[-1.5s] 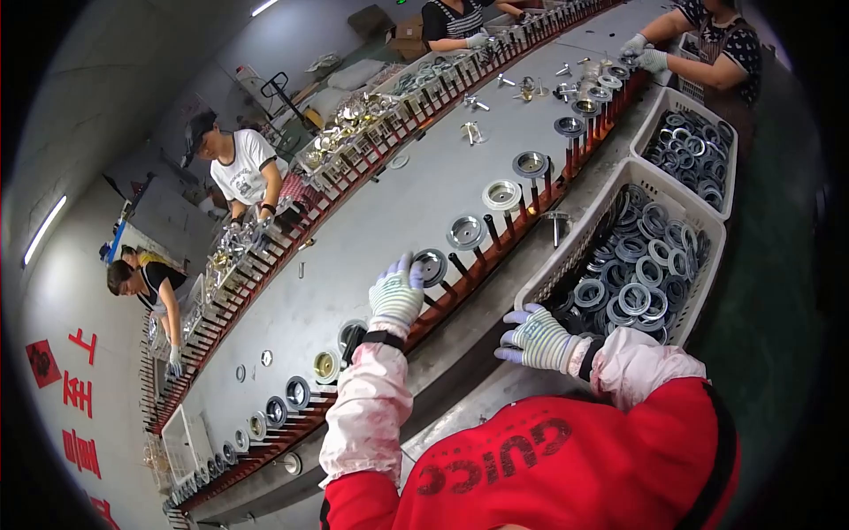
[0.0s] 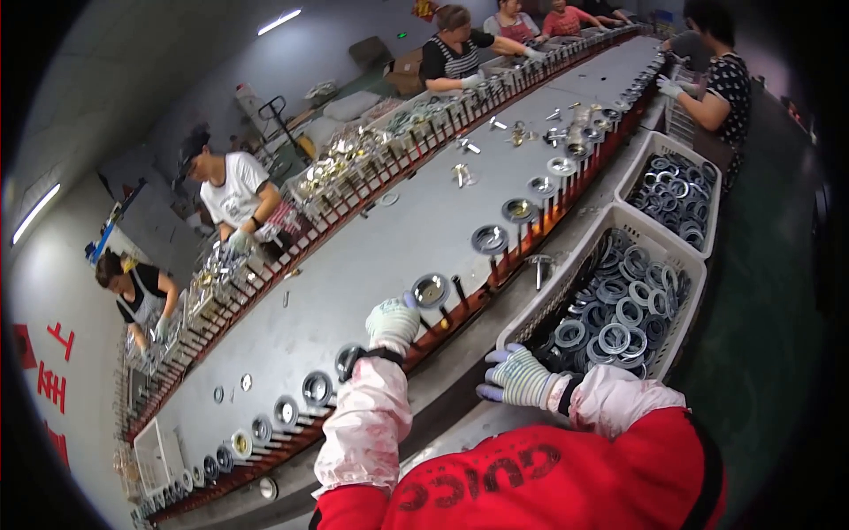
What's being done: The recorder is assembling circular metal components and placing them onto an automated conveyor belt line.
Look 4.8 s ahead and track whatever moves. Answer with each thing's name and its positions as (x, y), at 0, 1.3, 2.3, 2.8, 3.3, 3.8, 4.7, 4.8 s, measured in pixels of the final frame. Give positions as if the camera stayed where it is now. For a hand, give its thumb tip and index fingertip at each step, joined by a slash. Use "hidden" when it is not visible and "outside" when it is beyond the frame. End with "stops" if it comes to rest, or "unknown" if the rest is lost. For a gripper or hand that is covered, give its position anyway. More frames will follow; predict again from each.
dark gray ring: hidden hidden (559, 275) (554, 208) (522, 220) (529, 217) hidden hidden
left hand: (409, 297)/(403, 306) (431, 294)/(423, 291) (416, 318)/(400, 325) (380, 352)/(371, 357) (365, 367)/(354, 370) (433, 300)/(414, 275) (507, 272)/(493, 255) (507, 275)/(488, 264)
right hand: (492, 392)/(492, 387) (503, 390)/(507, 379) (577, 264)/(567, 267) (559, 216)/(558, 201) (525, 239)/(517, 225) (565, 273)/(551, 253) (594, 357)/(586, 320) (597, 357)/(588, 319)

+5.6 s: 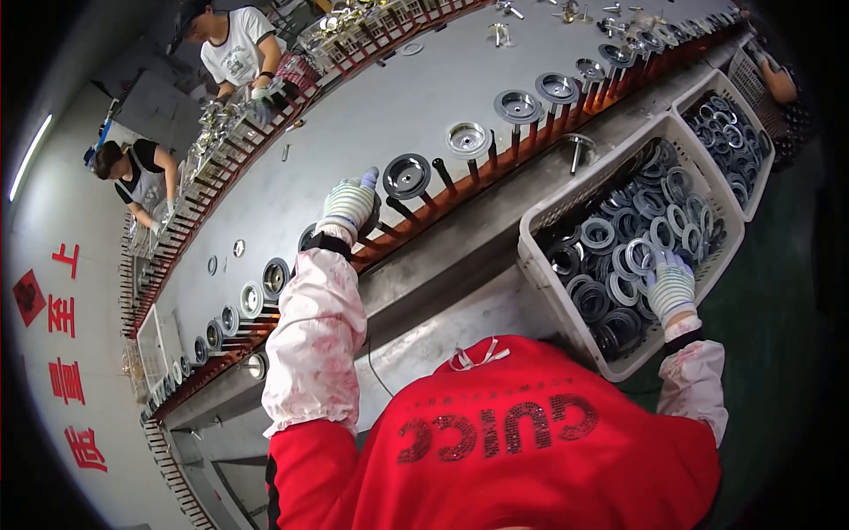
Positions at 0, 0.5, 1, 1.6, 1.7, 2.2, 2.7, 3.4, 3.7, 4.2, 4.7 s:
gray ring: hidden hidden (623, 233) (501, 120) (479, 120) (429, 160) (382, 182) (324, 213) (302, 225) stops
dark gray ring: hidden hidden hidden hidden hidden hidden hidden hidden hidden (543, 158) (504, 177)
left hand: (374, 172)/(374, 196) (332, 185)/(324, 205) (297, 225)/(292, 234) (275, 237)/(273, 234) (292, 225)/(289, 218) (420, 130)/(421, 133) (417, 137)/(421, 152) (393, 147)/(383, 156) (382, 148)/(372, 154) (548, 189)/(504, 138) (468, 189)/(450, 163)
right hand: (651, 278)/(658, 250) (646, 273)/(647, 254) (660, 213)/(646, 210) (516, 121)/(518, 108) (493, 123)/(498, 108) (453, 176)/(437, 164) (437, 176)/(416, 169) (608, 164)/(611, 163) (598, 195)/(604, 187) (553, 146)/(549, 141) (515, 163)/(514, 161)

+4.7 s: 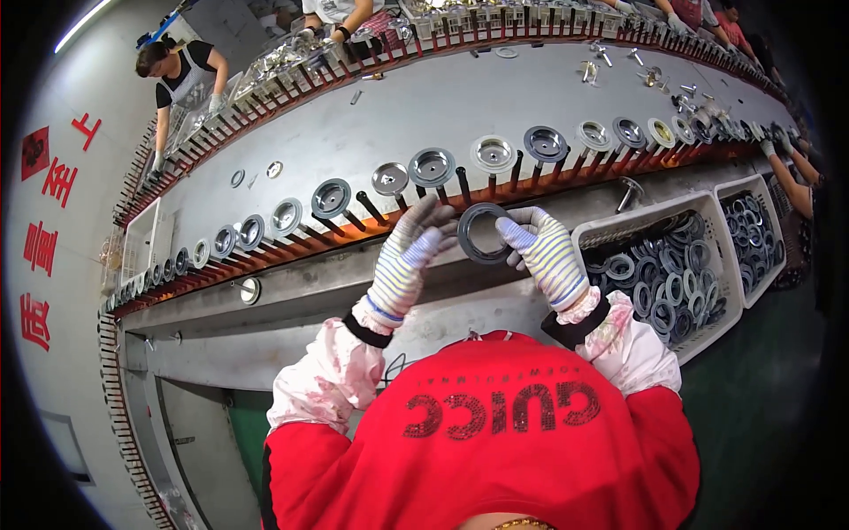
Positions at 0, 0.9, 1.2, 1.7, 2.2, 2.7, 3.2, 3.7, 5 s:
dark gray ring: (486, 233) (405, 161) (399, 158) (406, 147) (364, 24) (650, 205) (662, 191) (675, 184) (754, 190)
left hand: (434, 229)/(434, 197) (418, 180)/(410, 157) (413, 175)/(402, 157) (424, 167)/(416, 138) (394, 43)/(364, 20) (661, 217)/(657, 167) (405, 92)/(390, 99) (376, 87)/(354, 96) (693, 114)/(682, 101)
right hand: (500, 221)/(505, 220) (574, 231)/(561, 224) (590, 230)/(577, 225) (607, 230)/(595, 229) (633, 216)/(622, 215) (657, 192)/(632, 198) (673, 186)/(662, 193) (686, 182)/(673, 184) (761, 190)/(754, 190)

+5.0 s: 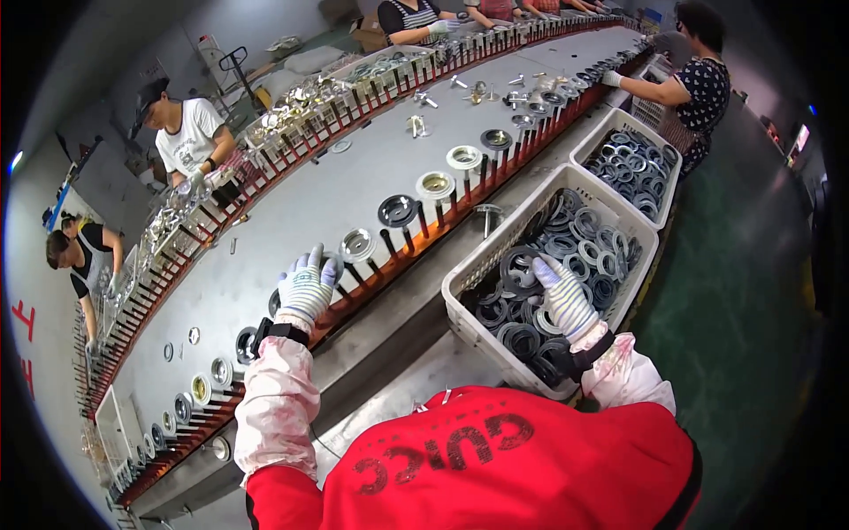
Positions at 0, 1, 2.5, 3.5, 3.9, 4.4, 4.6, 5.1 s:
dark gray ring: (523, 270) (569, 151) (491, 157) (435, 210) (404, 242) (352, 281) (332, 308) hidden
left hand: (330, 265)/(317, 250) (311, 263)/(305, 280) (479, 149)/(476, 146) (419, 202)/(415, 198) (381, 227)/(376, 230) (332, 250)/(327, 273) (313, 273)/(306, 295) (283, 303)/(280, 320)
right hand: (542, 257)/(529, 263) (573, 143)/(567, 156) (502, 148)/(503, 153) (442, 198)/(431, 218) (404, 235)/(400, 255) (350, 282)/(352, 299) (380, 315)/(383, 333) (527, 248)/(518, 262)

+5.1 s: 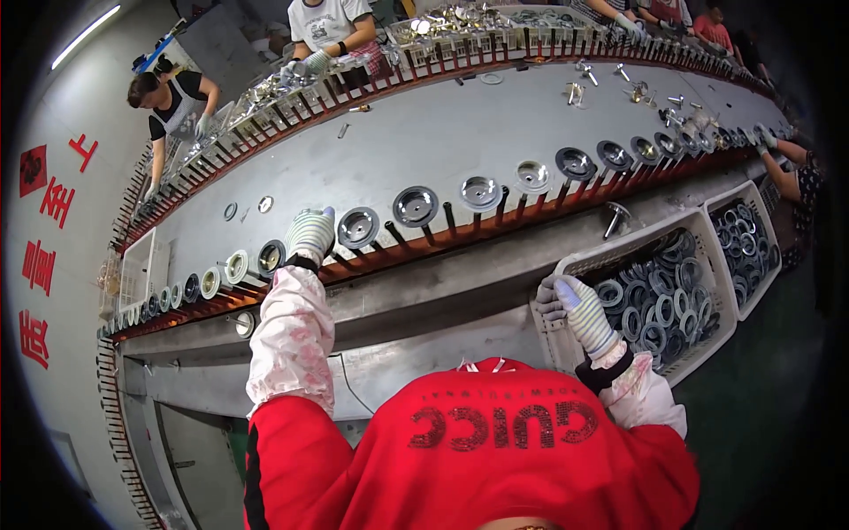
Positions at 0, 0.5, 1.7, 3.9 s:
left hand: (328, 210)/(319, 221) (424, 190)/(415, 172) (383, 185)/(375, 190) (265, 227)/(260, 234)
right hand: (555, 279)/(541, 284) (561, 273)/(546, 279) (413, 248)/(416, 250) (643, 484)/(650, 483)

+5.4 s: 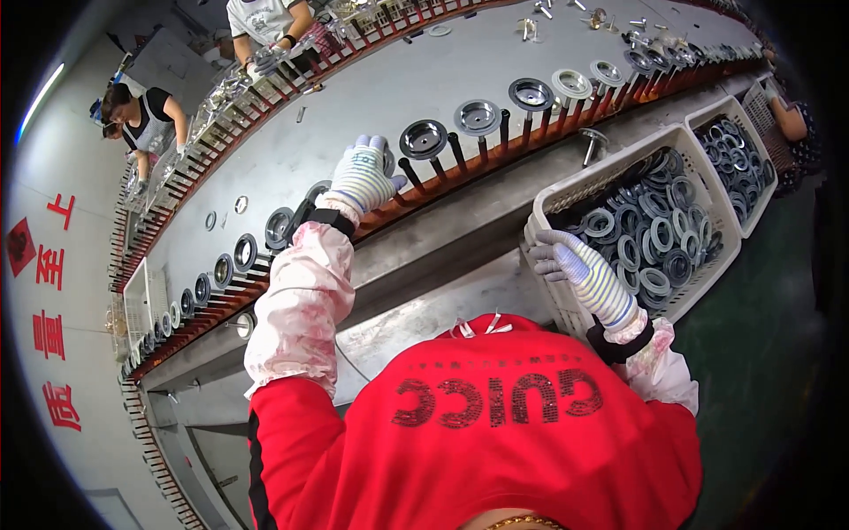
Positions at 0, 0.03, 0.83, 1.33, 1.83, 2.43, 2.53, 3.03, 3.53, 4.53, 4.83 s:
dark gray ring: hidden hidden hidden hidden hidden (711, 149) (688, 116) (634, 79) (619, 87) (614, 88) (615, 94)
left hand: (400, 180)/(382, 146) (398, 182)/(381, 148) (373, 190)/(363, 170) (347, 199)/(342, 183) (320, 202)/(312, 180) (485, 141)/(479, 87) (532, 131)/(529, 82) (626, 102)/(625, 73) (616, 76)/(608, 77) (607, 79)/(599, 80) (608, 83)/(602, 80)
right hand: (557, 248)/(538, 236) (557, 247)/(539, 237) (613, 317)/(598, 323) (715, 372)/(719, 370) (729, 212)/(724, 206) (708, 150)/(706, 143) (693, 114)/(691, 113) (642, 79)/(642, 86) (629, 82)/(623, 90) (623, 85)/(617, 96) (620, 94)/(615, 102)

